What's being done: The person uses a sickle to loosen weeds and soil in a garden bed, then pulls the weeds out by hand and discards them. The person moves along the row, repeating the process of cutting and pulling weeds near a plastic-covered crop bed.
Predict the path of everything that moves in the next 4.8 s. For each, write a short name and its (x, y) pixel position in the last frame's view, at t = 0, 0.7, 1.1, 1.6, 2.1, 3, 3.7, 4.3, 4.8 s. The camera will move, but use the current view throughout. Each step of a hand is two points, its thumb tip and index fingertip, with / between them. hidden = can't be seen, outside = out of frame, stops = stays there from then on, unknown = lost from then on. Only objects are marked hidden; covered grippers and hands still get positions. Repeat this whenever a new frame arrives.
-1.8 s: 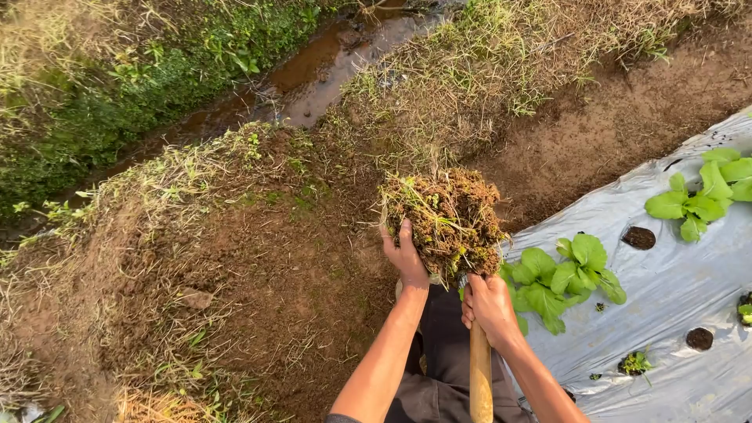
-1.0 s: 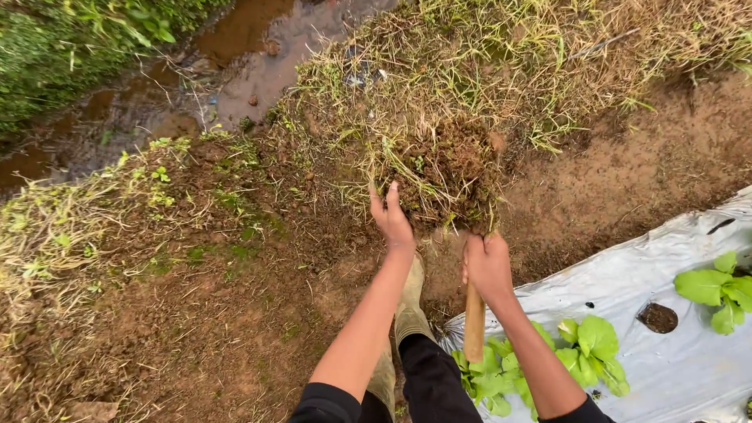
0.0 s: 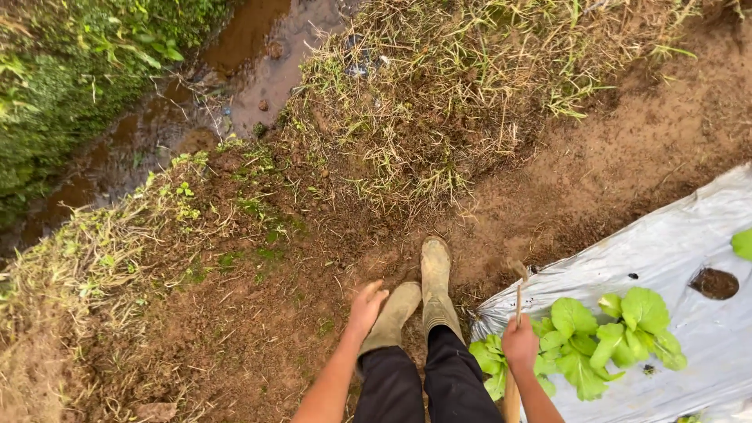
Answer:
sickle with wooden handle: (518, 320) outside outside outside outside outside outside outside outside
left hand: (387, 291)/(383, 280) (391, 318)/(388, 303) (451, 387)/(442, 374) outside outside outside outside outside outside
right hand: (515, 318)/(514, 326) outside outside outside outside outside outside outside outside

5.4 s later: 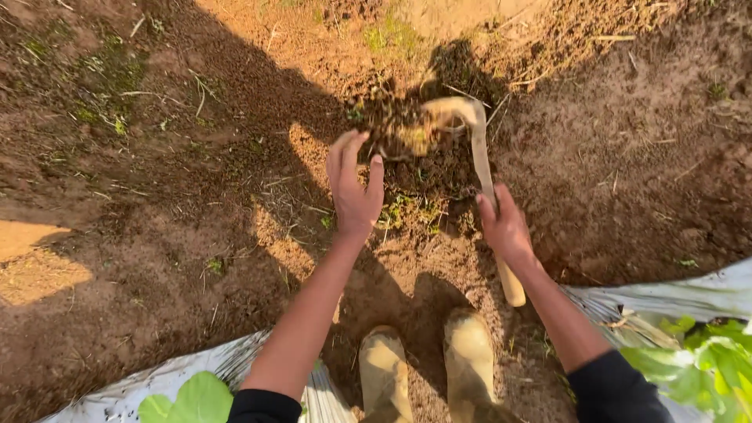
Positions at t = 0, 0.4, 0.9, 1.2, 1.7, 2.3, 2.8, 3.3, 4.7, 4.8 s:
sickle with wooden handle: (484, 176) (502, 126) (519, 168) (505, 161) (536, 162) (473, 170) (448, 208) (493, 164) (515, 147) (524, 127)
clump of weeds and soil: (417, 153) (417, 153) (417, 153) (417, 153) (417, 153) (417, 153) (413, 175) stops
left hand: (373, 155)/(367, 136) (408, 167)/(402, 146) (401, 193)/(382, 149) (400, 200)/(391, 166) (360, 163)/(364, 157) (353, 186)/(355, 182) (346, 190)/(352, 187) (360, 215)/(340, 178) (405, 119)/(366, 120) (417, 107)/(381, 135)
right hand: (483, 195)/(480, 202) (492, 150)/(488, 153) (510, 194)/(505, 200) (493, 182)/(487, 184) (514, 188)/(513, 186) (461, 207)/(460, 204) (460, 239)/(457, 237) (480, 193)/(479, 190) (511, 182)/(511, 187) (514, 161)/(514, 166)

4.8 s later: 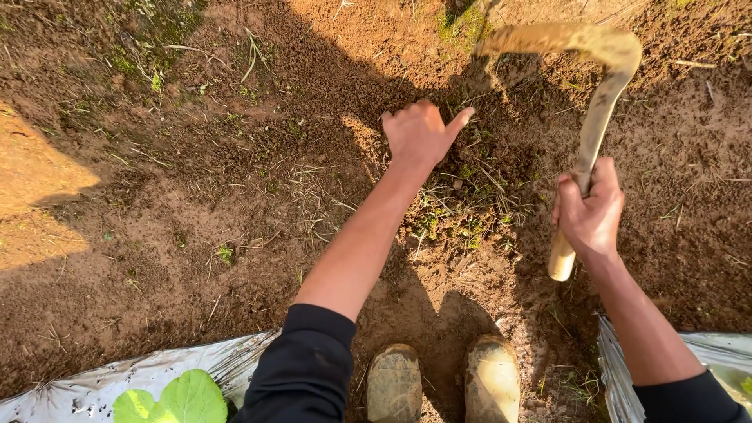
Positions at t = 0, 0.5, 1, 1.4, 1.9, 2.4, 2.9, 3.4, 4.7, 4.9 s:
sickle with wooden handle: (591, 141) (578, 131) (565, 124) (529, 129) (546, 129) (573, 132) (589, 178) (541, 222) (519, 222) (517, 223)
left hand: (474, 109)/(427, 136) (428, 120)/(431, 137) (417, 144)/(414, 156) (386, 162)/(384, 160) (419, 155)/(421, 131) (416, 161)/(408, 143) (446, 186)/(423, 144) (496, 249)/(538, 219) (459, 185)/(432, 152) (458, 191)/(434, 149)
right hand: (574, 178)/(575, 183) (565, 161)/(566, 165) (557, 165)/(556, 163) (539, 165)/(540, 169) (549, 171)/(543, 167) (563, 179)/(559, 177) (564, 216)/(564, 218) (530, 247)/(526, 245) (496, 257)/(493, 249) (494, 261)/(489, 253)

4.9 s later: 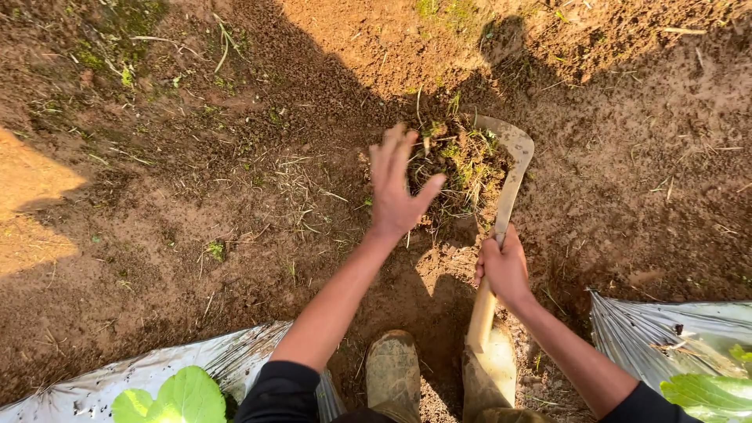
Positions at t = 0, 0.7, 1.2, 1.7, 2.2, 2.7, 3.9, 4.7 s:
sickle with wooden handle: (506, 206) (500, 214) (494, 220) (479, 226) (473, 227) (497, 218) (473, 223) (479, 201)
clump of weeds and soil: (458, 162) (462, 166) (457, 165) (458, 160) (453, 154) (463, 151) (467, 141) (478, 108)
left hand: (444, 176)/(418, 134) (447, 169)/(419, 136) (474, 211)/(412, 150) (474, 192)/(423, 143) (475, 191)/(422, 141) (480, 194)/(408, 147) (469, 140)/(420, 113) (477, 116)/(426, 86)
right hand: (484, 244)/(480, 237) (474, 254)/(472, 241) (470, 257)/(466, 248) (455, 260)/(453, 250) (449, 266)/(448, 251) (471, 250)/(471, 236) (444, 258)/(451, 248) (444, 243)/(455, 234)

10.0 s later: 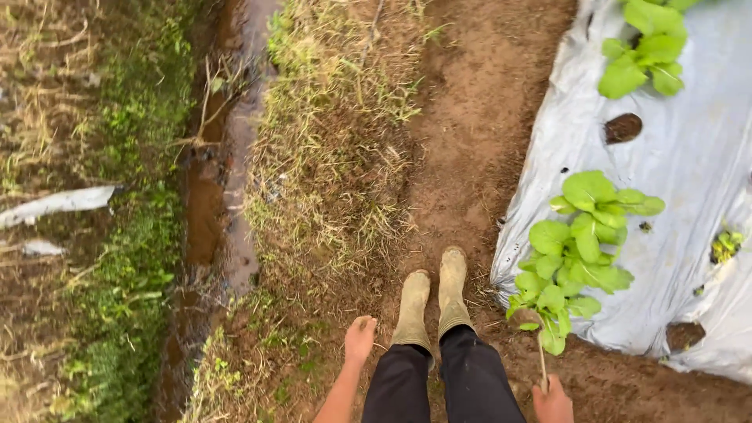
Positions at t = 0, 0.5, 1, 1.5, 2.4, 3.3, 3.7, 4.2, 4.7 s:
sickle with wooden handle: (543, 364) outside outside outside outside outside outside outside outside
left hand: (374, 319)/(372, 319) (419, 290)/(412, 285) (605, 378)/(590, 368) outside/(683, 419) outside outside outside outside outside

